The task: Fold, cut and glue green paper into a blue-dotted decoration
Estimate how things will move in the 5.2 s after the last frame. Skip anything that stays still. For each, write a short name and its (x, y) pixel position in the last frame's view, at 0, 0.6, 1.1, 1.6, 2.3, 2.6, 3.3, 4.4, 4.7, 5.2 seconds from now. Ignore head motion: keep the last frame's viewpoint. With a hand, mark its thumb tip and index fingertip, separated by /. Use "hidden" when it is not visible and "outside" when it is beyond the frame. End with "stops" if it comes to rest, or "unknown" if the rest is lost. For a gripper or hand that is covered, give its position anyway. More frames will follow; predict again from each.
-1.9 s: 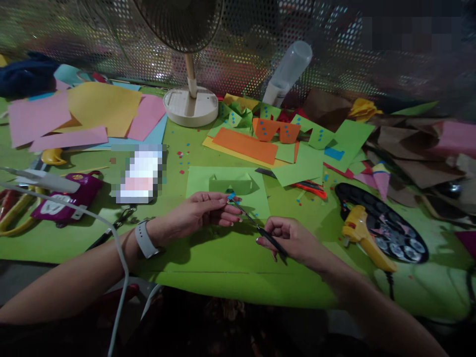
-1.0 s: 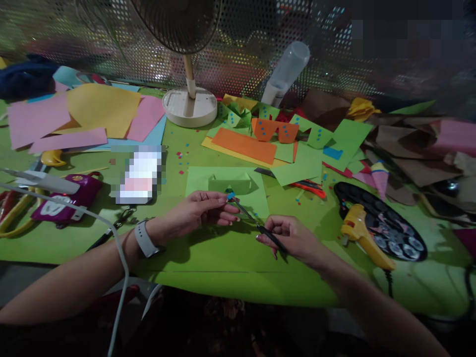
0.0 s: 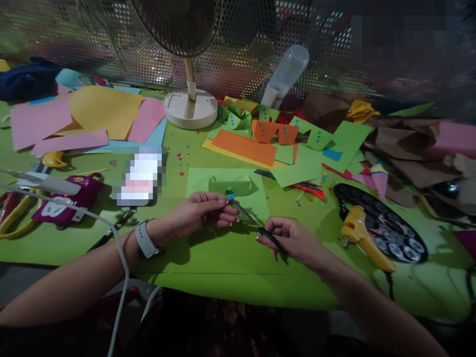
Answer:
black-handled scissors: (261, 229) (261, 229) (261, 231) (260, 231) (260, 230) (261, 230) (261, 230) (262, 231) (285, 204) (288, 192)
left hand: (228, 202)/(233, 205) (227, 201)/(233, 204) (226, 200)/(233, 204) (226, 201)/(233, 205) (226, 202)/(233, 206) (227, 202)/(233, 206) (226, 201)/(232, 205) (226, 203)/(228, 209) (220, 194)/(224, 196) (193, 164)/(193, 167)
right hand: (254, 244)/(267, 241) (254, 244)/(267, 241) (254, 248)/(268, 242) (254, 248)/(266, 242) (255, 247)/(267, 241) (254, 248)/(267, 241) (255, 245)/(266, 240) (257, 247)/(270, 242) (279, 215)/(285, 216) (281, 199)/(295, 203)

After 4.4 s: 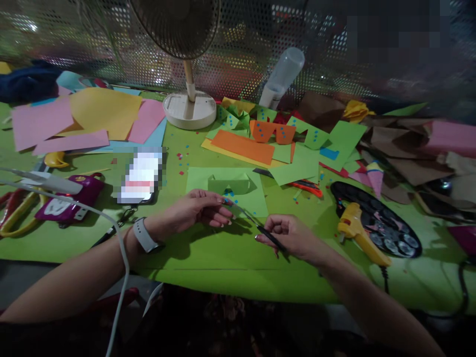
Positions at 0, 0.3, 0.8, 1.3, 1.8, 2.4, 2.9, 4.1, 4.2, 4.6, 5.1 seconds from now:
black-handled scissors: (260, 227) (283, 201) (285, 189) (287, 187) (279, 189) (284, 189) (285, 189) (282, 186) (280, 188) stops
green paper glasses cutout: (229, 180) (229, 180) (229, 180) (229, 180) (229, 180) (229, 178) (229, 179) (225, 179) (225, 178) (224, 175) (224, 172)
left hand: (225, 200)/(227, 206) (219, 192)/(223, 193) (192, 163)/(193, 167) (207, 176)/(209, 169) (209, 180)/(206, 180) (204, 170)/(198, 177) (205, 171)/(197, 177) (202, 166)/(192, 177) stops
right hand: (255, 242)/(268, 238) (277, 211)/(283, 212) (279, 196)/(293, 201) (283, 193)/(293, 197) (279, 199)/(287, 199) (285, 199)/(295, 199) (285, 200)/(295, 199) (285, 198)/(292, 197) (285, 199)/(291, 197) (286, 200)/(290, 196) (291, 181)/(289, 175)

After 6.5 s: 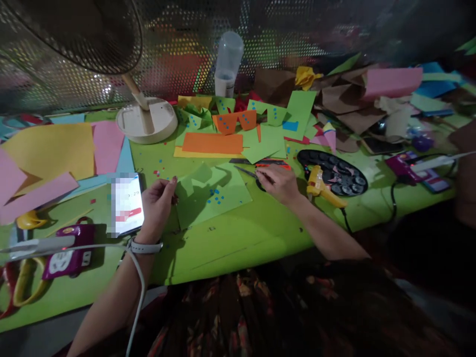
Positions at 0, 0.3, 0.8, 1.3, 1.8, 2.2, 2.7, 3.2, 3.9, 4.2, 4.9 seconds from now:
green paper glasses cutout: (199, 180) (198, 178) (203, 178) (202, 181) (204, 184) (215, 193) (216, 194) (218, 192) (204, 183) stops
yellow hot glue gun: (321, 186) (321, 186) (322, 186) (320, 183) (302, 160) (235, 171) (254, 166) (248, 169) (246, 185) (235, 196) (234, 195)
left hand: (177, 181)/(176, 193) (178, 180)/(176, 191) (182, 181)/(180, 192) (184, 181)/(181, 194) (198, 197)/(188, 197) (199, 198)/(191, 202) (176, 184)/(193, 190) (196, 199)/(193, 195) (185, 187)/(181, 188) (187, 192)/(185, 194) (191, 195)/(186, 195)
right hand: (258, 174)/(254, 174) (261, 176)/(255, 174) (328, 200)/(332, 178) (322, 193)/(326, 174) (279, 170)/(278, 165) (228, 191)/(225, 181) (238, 188)/(239, 177) (235, 187)/(233, 175) (231, 200)/(234, 193) (222, 210)/(230, 204) (221, 210)/(235, 205)

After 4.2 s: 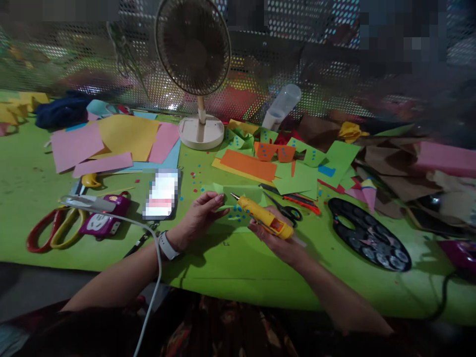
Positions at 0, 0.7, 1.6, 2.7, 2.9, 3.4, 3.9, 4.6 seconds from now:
yellow hot glue gun: (263, 216) (263, 216) (264, 215) (263, 216) (263, 216) (263, 216) (263, 216) (298, 212)
left hand: (222, 197)/(217, 198) (224, 201)/(218, 200) (224, 201)/(218, 200) (225, 202)/(219, 200) (225, 201)/(219, 200) (225, 202)/(219, 200) (224, 202)/(219, 200) (218, 192)/(212, 190)
right hand: (249, 226)/(256, 223) (248, 225)/(261, 226) (248, 224)/(262, 226) (249, 224)/(261, 226) (249, 223)/(261, 225) (248, 222)/(261, 225) (249, 223)/(262, 226) (285, 220)/(294, 221)

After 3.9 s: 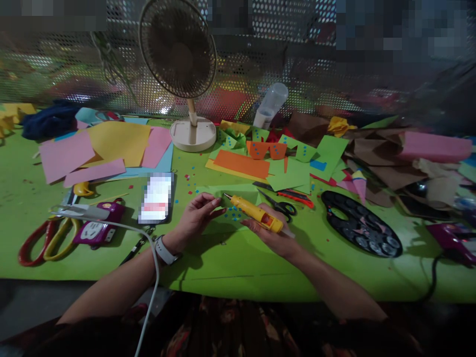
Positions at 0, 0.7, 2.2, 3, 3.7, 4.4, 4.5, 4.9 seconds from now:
green paper glasses cutout: (231, 193) (231, 191) (222, 187) stops
yellow hot glue gun: (256, 213) (290, 208) (341, 229) stops
left hand: (218, 202)/(213, 201) (212, 193)/(205, 191) (205, 186)/(200, 185) (206, 186)/(201, 186) stops
right hand: (243, 221)/(256, 224) (278, 216)/(287, 217) (229, 232)/(233, 204) (239, 208)/(237, 208) stops

